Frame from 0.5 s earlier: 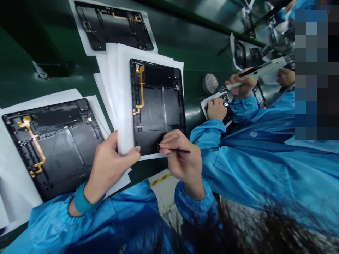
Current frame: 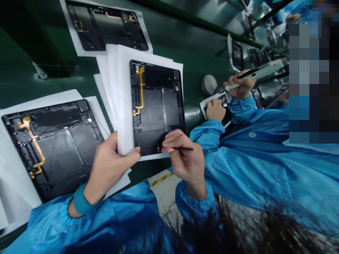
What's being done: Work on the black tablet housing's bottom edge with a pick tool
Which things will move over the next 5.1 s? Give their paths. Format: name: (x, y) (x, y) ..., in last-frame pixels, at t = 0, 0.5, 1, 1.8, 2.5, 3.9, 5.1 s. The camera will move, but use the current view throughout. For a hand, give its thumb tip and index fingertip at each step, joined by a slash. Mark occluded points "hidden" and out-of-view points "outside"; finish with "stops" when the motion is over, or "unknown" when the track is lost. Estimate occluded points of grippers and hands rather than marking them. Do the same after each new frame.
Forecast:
thin black pick tool: (179, 148) (180, 150) (179, 148) (183, 155) (173, 167) (171, 175) (220, 146)
right hand: (166, 146)/(164, 152) (167, 147)/(166, 153) (167, 145)/(166, 152) (169, 150)/(170, 154) (161, 157)/(159, 160) (160, 169)/(159, 166) (212, 139)/(201, 136)

